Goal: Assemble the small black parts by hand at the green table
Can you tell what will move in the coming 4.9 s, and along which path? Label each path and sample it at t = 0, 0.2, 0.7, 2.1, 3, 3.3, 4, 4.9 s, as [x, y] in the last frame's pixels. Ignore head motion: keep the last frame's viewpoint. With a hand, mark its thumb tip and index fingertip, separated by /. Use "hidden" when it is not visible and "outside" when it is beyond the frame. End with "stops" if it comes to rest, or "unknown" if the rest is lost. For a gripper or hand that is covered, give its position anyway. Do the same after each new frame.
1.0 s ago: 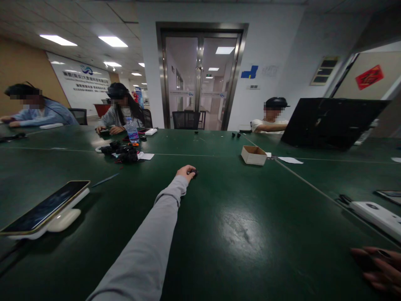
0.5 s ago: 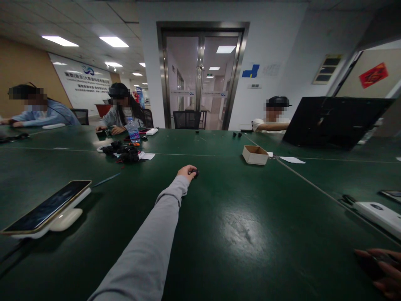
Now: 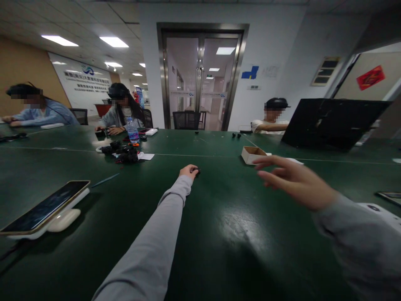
left hand: [197, 171]/[197, 168] [195, 167]/[196, 164] [192, 165]/[195, 165] [192, 165]/[192, 166] [190, 164]/[188, 173] [192, 165]/[190, 170] unknown

